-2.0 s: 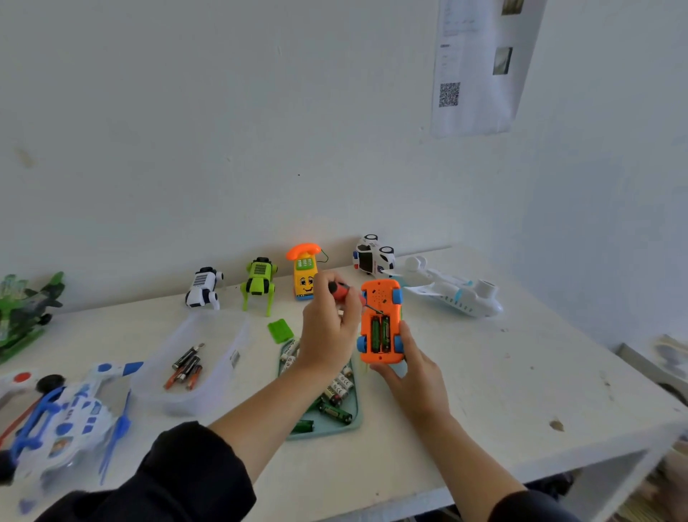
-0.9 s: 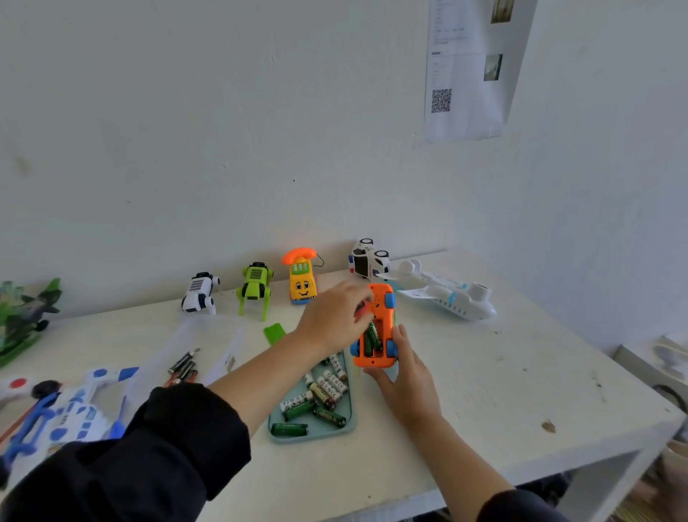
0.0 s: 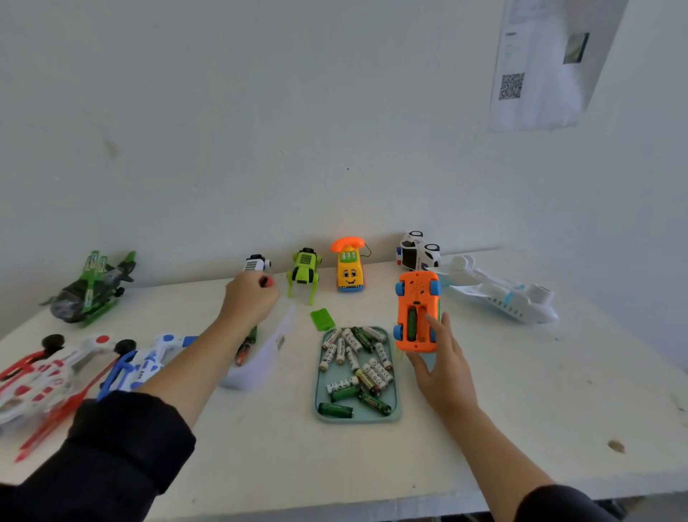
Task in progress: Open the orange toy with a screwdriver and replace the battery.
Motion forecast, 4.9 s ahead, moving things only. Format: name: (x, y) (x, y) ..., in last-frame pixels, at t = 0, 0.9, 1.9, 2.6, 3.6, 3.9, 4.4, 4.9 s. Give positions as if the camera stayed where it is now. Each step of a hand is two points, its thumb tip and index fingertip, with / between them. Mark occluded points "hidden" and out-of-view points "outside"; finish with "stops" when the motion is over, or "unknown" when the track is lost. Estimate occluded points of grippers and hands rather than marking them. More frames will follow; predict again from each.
red-handled screwdriver: (268, 282) (361, 314) (388, 344) hidden (275, 301) (295, 337) (304, 351) (313, 368)
green AA battery: (412, 324) (410, 327) (419, 321) (406, 323) hidden hidden (279, 344) (279, 344)
left hand: (271, 288)/(268, 298) (365, 312)/(366, 313) (384, 356)/(383, 346) (409, 328)/(396, 330) (269, 315)/(266, 319) (279, 359)/(283, 350) (350, 353)/(368, 339) (349, 345)/(360, 327)
right hand: (408, 352)/(423, 313) (406, 357)/(419, 331) (411, 350)/(428, 319) (403, 366)/(413, 331) (403, 357)/(414, 328) (405, 356)/(418, 323) (408, 355)/(422, 328) (407, 353)/(419, 333)

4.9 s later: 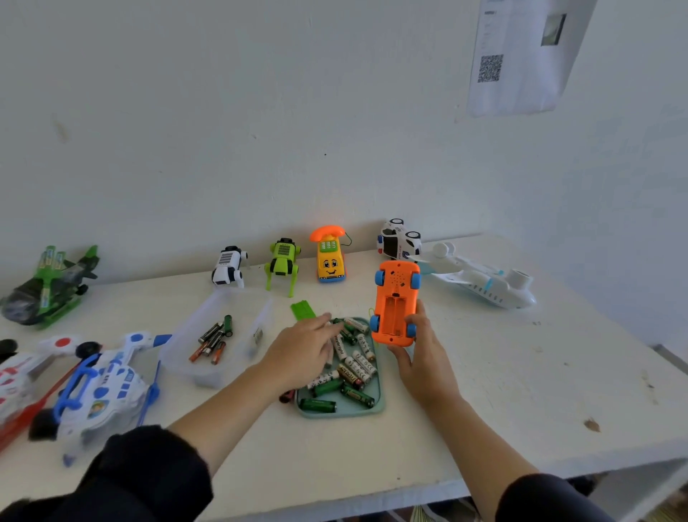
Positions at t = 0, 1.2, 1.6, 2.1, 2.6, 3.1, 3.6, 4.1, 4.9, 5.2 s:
green AA battery: (327, 387) hidden (380, 308) (396, 319) (399, 317) (398, 318) (399, 310) stops
green AA battery: (358, 396) (358, 396) (358, 396) (358, 396) (358, 396) (365, 364) (380, 337) (394, 313) stops
left hand: (330, 338)/(341, 318) (333, 378)/(335, 372) (381, 300)/(375, 296) (400, 301)/(394, 298) (393, 315)/(400, 305) (372, 368)/(373, 362) (404, 310)/(391, 314) (402, 317)/(396, 310) (302, 325)/(317, 310) (293, 310)/(301, 307)
right hand: (389, 343)/(401, 323) (387, 344)/(401, 322) (386, 345)/(400, 316) (386, 344)/(402, 317) (387, 346)/(406, 320) (386, 345)/(402, 323) (388, 345)/(401, 321) (392, 343)/(407, 319) (394, 337)/(411, 307) (396, 336)/(413, 306)

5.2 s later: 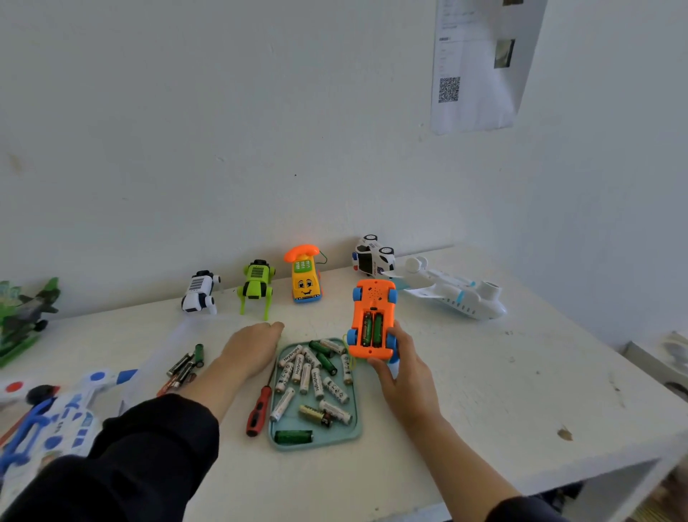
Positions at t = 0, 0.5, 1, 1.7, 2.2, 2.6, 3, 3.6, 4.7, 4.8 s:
orange and green toy phone car: (373, 320) (371, 321) (371, 321) (369, 322) (368, 323) (382, 323) (375, 300) (235, 266) (149, 304) (147, 303)
green battery cover: (288, 332) (307, 325) (350, 318) (365, 333) (367, 334) (386, 325) hidden hidden hidden hidden
left hand: (267, 334)/(276, 331) (301, 325)/(306, 314) (343, 313)/(347, 294) (364, 322)/(374, 311) (362, 325)/(372, 303) (333, 320)/(338, 283) (344, 331)/(352, 269) (223, 258)/(220, 276) (151, 290)/(143, 301) (125, 282)/(114, 294)
right hand: (370, 357)/(386, 324) (369, 359)/(383, 327) (364, 361)/(380, 322) (362, 362)/(375, 326) (364, 364)/(375, 327) (389, 352)/(395, 336) (406, 284)/(396, 288) (292, 264)/(293, 283) (236, 304)/(254, 302) (233, 303)/(256, 297)

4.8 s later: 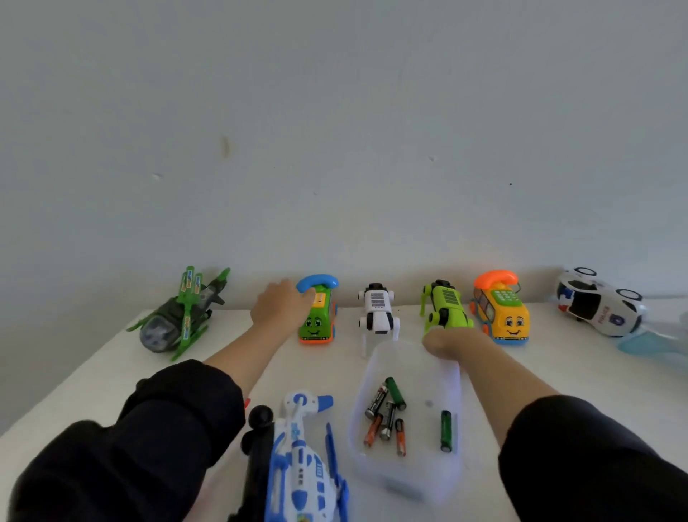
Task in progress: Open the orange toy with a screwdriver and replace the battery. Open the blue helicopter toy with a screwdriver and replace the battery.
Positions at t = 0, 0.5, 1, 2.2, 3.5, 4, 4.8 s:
red-handled screwdriver: outside outside outside outside outside outside (453, 500)
blue and white toy helicopter: (299, 468) (299, 468) (270, 481) outside (655, 462) (652, 452) (675, 451)
teal tray of batteries: (552, 484) (552, 484) (552, 484) (552, 484) (533, 476) (560, 509) (560, 509)
black battery cover: hidden hidden hidden outside (659, 453) (663, 459) outside
left hand: (307, 287)/(289, 297) (286, 336)/(254, 356) (292, 455)/(267, 444) (664, 378)/(651, 386) (465, 437)/(446, 439) (452, 479)/(426, 454) (439, 493)/(418, 454)
right hand: (430, 332)/(446, 327) (421, 342)/(419, 347) (440, 332)/(445, 354) outside outside outside outside

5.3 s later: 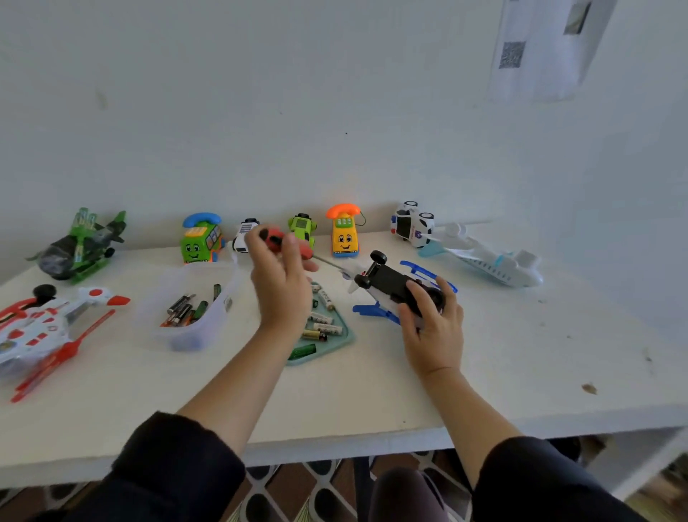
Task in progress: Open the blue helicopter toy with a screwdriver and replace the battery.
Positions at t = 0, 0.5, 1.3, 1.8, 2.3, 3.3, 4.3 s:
red-handled screwdriver: (295, 248) (333, 230) (360, 221) (366, 209) (376, 207) (372, 202) (376, 201)
left hand: (283, 231)/(281, 235) (331, 214)/(328, 210) (365, 210)/(360, 203) (372, 194)/(368, 186) (384, 190)/(382, 183) (376, 186)/(383, 179) (375, 193)/(384, 180)
right hand: (399, 304)/(405, 284) (398, 315)/(405, 284) (398, 317)/(404, 283) (405, 296)/(411, 274) (393, 280)/(392, 267) (393, 278)/(395, 270) (395, 277)/(398, 270)

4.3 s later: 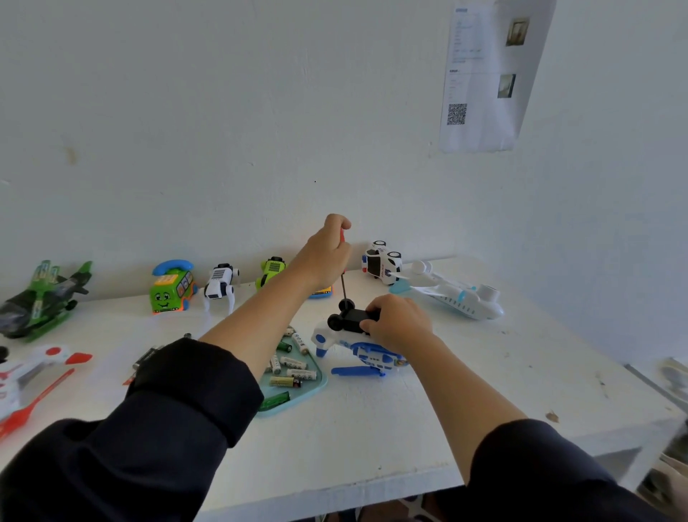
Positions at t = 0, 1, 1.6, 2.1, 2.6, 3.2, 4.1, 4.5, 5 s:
red-handled screwdriver: (342, 248) (347, 248) (335, 252) (341, 261) (290, 300) (334, 265) (292, 301) (295, 271) (315, 260)
black battery cover: (357, 316) (357, 317) (357, 316) (356, 317) (358, 317) (362, 316) (359, 315) (405, 308) (407, 319)
left hand: (340, 241)/(348, 229) (351, 244)/(357, 231) (336, 250)/(336, 234) (339, 259)/(341, 247) (286, 293)/(274, 284) (335, 262)/(332, 251) (284, 295)/(272, 285) (300, 272)/(291, 259) (326, 257)/(302, 232)
right hand: (364, 318)/(367, 311) (363, 319)/(366, 312) (363, 319)/(367, 311) (361, 320)/(367, 311) (362, 319)/(370, 309) (363, 320)/(374, 309) (362, 318)/(374, 307) (396, 316)/(414, 283) (370, 353)/(419, 308)

